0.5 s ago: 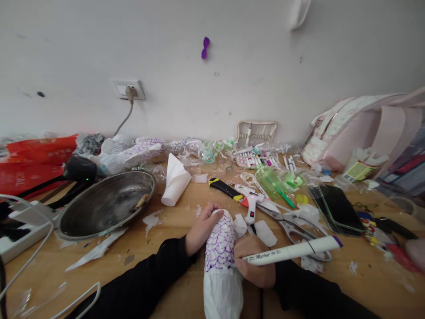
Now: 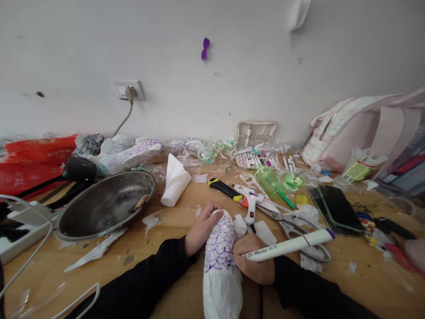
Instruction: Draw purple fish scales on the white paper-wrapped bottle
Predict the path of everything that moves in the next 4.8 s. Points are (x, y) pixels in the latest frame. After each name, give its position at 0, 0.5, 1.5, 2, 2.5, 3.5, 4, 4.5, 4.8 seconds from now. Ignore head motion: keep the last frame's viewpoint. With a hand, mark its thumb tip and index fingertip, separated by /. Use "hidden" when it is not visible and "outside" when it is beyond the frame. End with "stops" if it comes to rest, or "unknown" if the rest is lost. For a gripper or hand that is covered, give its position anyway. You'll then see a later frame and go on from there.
white marker with purple tip: (287, 247) (284, 245) (284, 239) (282, 237) (286, 238) (290, 250) (288, 247) (285, 239) (289, 240)
right hand: (234, 259)/(249, 266) (234, 258)/(249, 268) (233, 258)/(250, 264) (233, 258)/(252, 262) (236, 253)/(253, 265) (234, 260)/(248, 271) (233, 262)/(248, 268) (233, 253)/(251, 262) (238, 248)/(252, 266)

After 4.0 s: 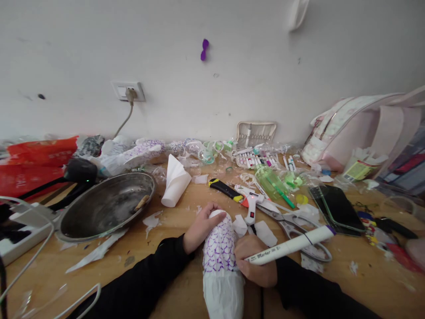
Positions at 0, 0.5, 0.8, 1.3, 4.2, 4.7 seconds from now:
white paper-wrapped bottle with purple scales: (222, 268) (222, 268) (222, 267) (227, 266) (226, 256) (225, 256)
white marker with purple tip: (288, 247) (285, 239) (289, 240) (292, 244) hidden hidden
left hand: (226, 213)/(222, 214) (226, 213)/(222, 213) (226, 212)/(221, 212) (223, 209)/(218, 208) (223, 215)/(220, 210) (222, 213)/(216, 203)
right hand: (234, 263)/(249, 269) (234, 253)/(252, 262) (238, 248)/(253, 266) (239, 251)/(252, 266) unknown

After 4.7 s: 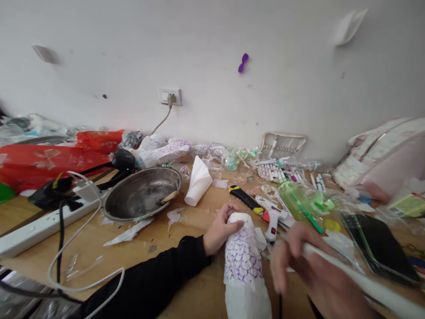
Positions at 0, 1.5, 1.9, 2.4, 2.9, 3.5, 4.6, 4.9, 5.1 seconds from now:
white paper-wrapped bottle with purple scales: (244, 269) (240, 277) stops
white marker with purple tip: hidden (319, 289) (317, 276) (311, 267) (310, 264) (311, 261) (305, 257) stops
left hand: (245, 223)/(238, 212) (245, 224)/(243, 221) stops

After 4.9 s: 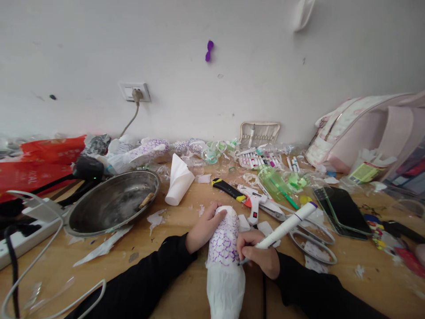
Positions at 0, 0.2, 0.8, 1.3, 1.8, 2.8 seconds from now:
white marker with purple tip: (281, 230) (281, 231) (280, 230) (279, 230) (280, 230) (287, 274)
right hand: (244, 252)/(243, 260) (243, 253)/(243, 260) (244, 251)/(243, 258) (244, 251)/(243, 258) (244, 249)/(243, 257) (243, 228)/(242, 235)

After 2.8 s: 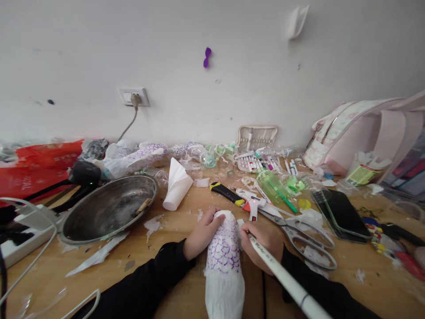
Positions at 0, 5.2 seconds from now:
white paper-wrapped bottle with purple scales: (224, 267) (213, 256)
white marker with purple tip: (287, 280) (241, 261)

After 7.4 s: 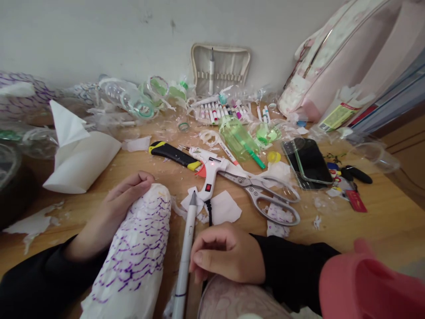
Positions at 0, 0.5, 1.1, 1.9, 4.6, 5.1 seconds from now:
white paper-wrapped bottle with purple scales: (133, 261) (133, 262) (133, 261) (135, 255) (134, 271) (130, 283)
left hand: (155, 180)/(158, 186) (155, 181)/(157, 188) (153, 181)/(155, 188) (154, 180)/(154, 186) (138, 184)/(140, 191) (142, 197)/(148, 193)

